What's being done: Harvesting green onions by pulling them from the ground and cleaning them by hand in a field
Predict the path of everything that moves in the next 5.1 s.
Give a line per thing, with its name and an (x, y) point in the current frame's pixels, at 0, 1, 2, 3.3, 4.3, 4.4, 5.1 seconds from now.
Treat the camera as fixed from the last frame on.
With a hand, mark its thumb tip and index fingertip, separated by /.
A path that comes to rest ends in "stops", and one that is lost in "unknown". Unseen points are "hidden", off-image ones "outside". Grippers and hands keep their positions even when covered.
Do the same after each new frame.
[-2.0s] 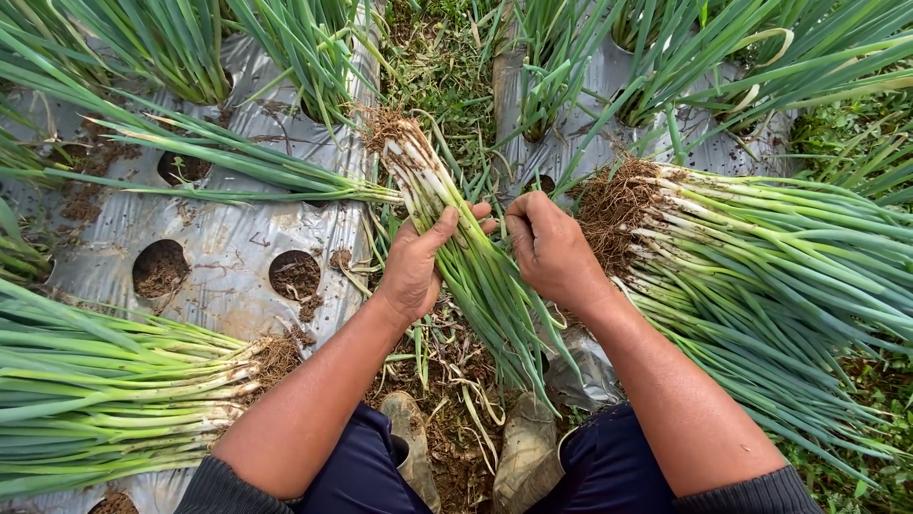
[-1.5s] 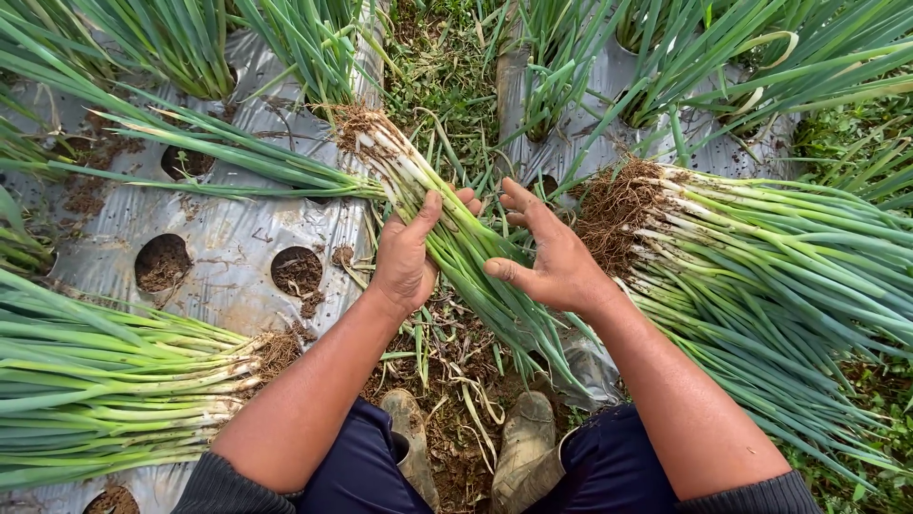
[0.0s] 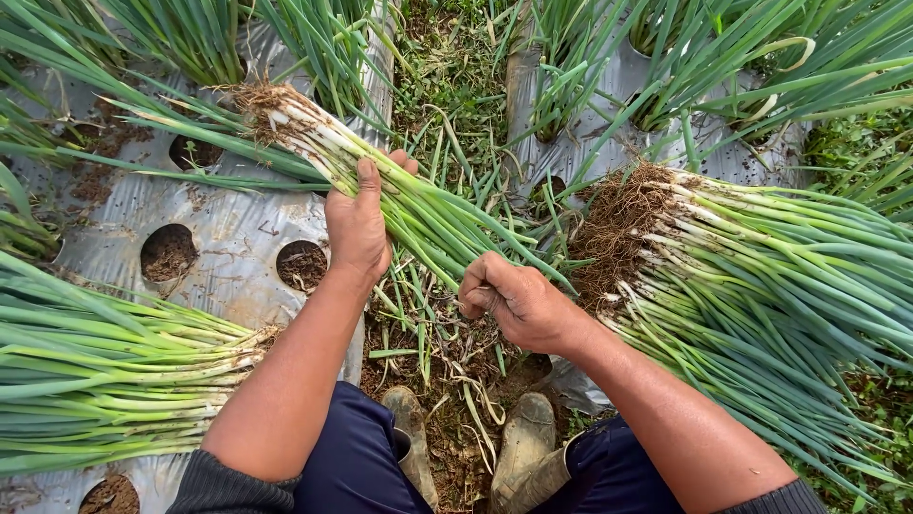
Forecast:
large bunch of green onions: (399, 200) (353, 193) (336, 221) (373, 215) (323, 196) (304, 193) (378, 204)
long pale wilted onion leaf: hidden hidden hidden hidden (541, 345) (509, 370) (465, 417)
left hand: (366, 160)/(382, 152) (300, 155)/(330, 138) (262, 164)/(298, 150) (370, 177)/(383, 153) (295, 154)/(314, 149) (260, 152)/(279, 148) (350, 161)/(369, 164)
right hand: (469, 291)/(469, 295) (550, 250)/(546, 223) (571, 274)/(566, 275) (482, 252)/(494, 195) (475, 304)/(474, 312) (468, 337)/(468, 334) (459, 255)/(468, 246)

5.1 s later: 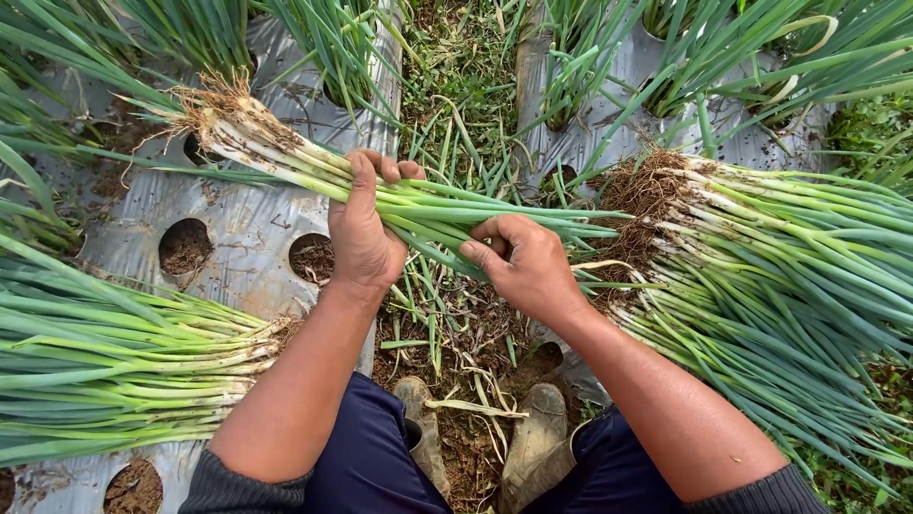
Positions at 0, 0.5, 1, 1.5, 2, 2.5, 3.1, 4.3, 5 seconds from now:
large bunch of green onions: (385, 197) (390, 197) (309, 180) (311, 190) (341, 198) (289, 191) (454, 206) (450, 217) (461, 212)
light green onion leaf piece: hidden hidden (415, 349) (473, 438) (473, 438) (473, 438) (473, 438) hidden hidden
left hand: (357, 154)/(376, 157) (365, 157)/(382, 161) (247, 148)/(278, 153) (239, 152)/(269, 154) (249, 162)/(280, 169) (203, 154)/(237, 157) (454, 146)/(437, 146) (470, 180)/(464, 167) (448, 186)/(454, 163)
right hand: (467, 247)/(476, 238) (469, 245)/(477, 245) (446, 355)/(461, 362) (513, 240)/(516, 236) (488, 261)/(500, 252) (534, 336)/(535, 316) (456, 289)/(455, 253) (449, 289)/(455, 238) (486, 291)/(493, 252)

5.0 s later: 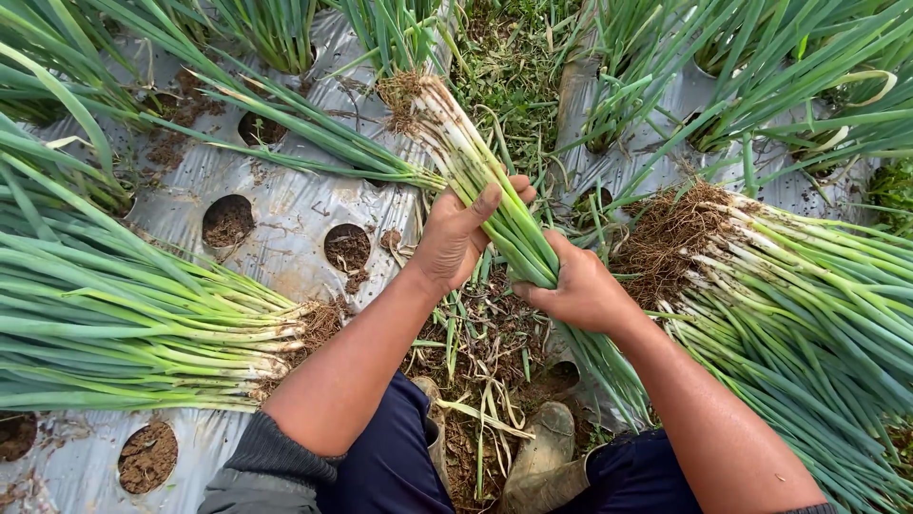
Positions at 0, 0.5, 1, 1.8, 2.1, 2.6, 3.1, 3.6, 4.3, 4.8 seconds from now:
large bunch of green onions: (506, 221) (472, 214) (1, 203) (90, 413) (112, 405) (111, 431) stops
left hand: (498, 194)/(503, 173) (476, 170)/(479, 179) (74, 239)/(49, 226) (150, 412)/(180, 390) (222, 456)/(189, 384) (210, 427)/(169, 406) (190, 444)/(156, 460) (225, 432)/(183, 439) (318, 244)/(331, 252) (387, 280)/(365, 265)
right hand: (519, 301)/(530, 264) (504, 303)/(497, 233) (470, 266)/(452, 223) (416, 301)/(401, 265) (430, 310)/(416, 271) (409, 308)/(400, 280) (396, 294)/(386, 272) (418, 322)/(404, 297) (476, 251)/(462, 222) (375, 202)/(384, 145)

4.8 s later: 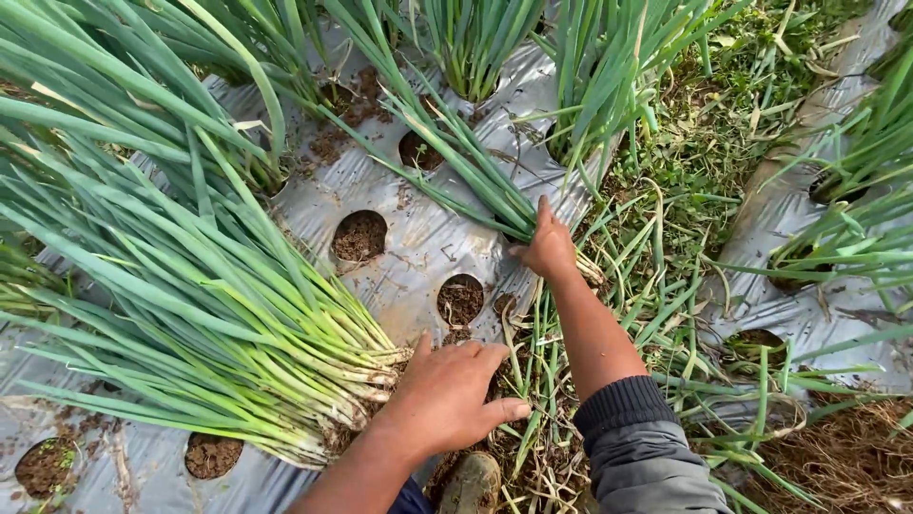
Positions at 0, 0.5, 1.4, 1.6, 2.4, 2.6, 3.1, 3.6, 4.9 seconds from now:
small bunch of green onions: (478, 171) (615, 168) (755, 351) (793, 350) (690, 314) (695, 322) (668, 312) (647, 316) (668, 319)
thin yellow-green onion leaf: hidden hidden hidden hidden (765, 334) (769, 331) (816, 322) (780, 342) hidden
left hand: (533, 406)/(505, 361) (570, 366)/(530, 308) (714, 391)/(722, 326) (752, 418)/(747, 336) (695, 392)/(681, 325) (697, 397)/(681, 341) (679, 381)/(670, 344) (661, 381)/(662, 337) (674, 369)/(660, 333)
right hand: (513, 254)/(545, 198) (587, 248)/(601, 220) (731, 450)/(744, 442) (748, 445)/(764, 432) (718, 401)/(709, 408) (718, 396)/(703, 405) (761, 391)/(729, 392) (910, 393)/(903, 394) (684, 388)/(683, 397)

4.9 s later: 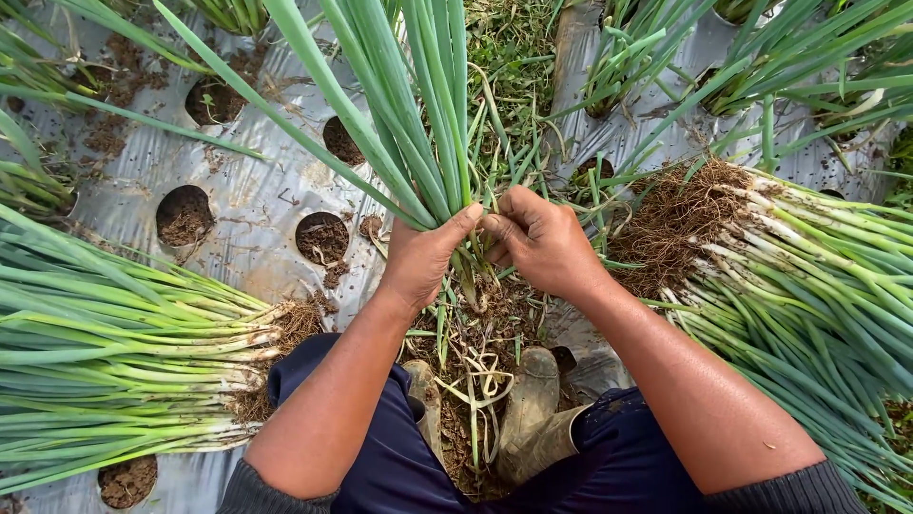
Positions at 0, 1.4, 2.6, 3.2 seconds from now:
small bunch of green onions: (421, 157) (408, 151) (381, 151) (374, 153)
left hand: (478, 208)/(460, 184) (454, 193)/(436, 171) (454, 177)/(420, 168) (436, 174)/(403, 175)
right hand: (487, 218)/(491, 228) (490, 231)/(476, 208) (472, 257)/(476, 239) (518, 227)/(513, 206)

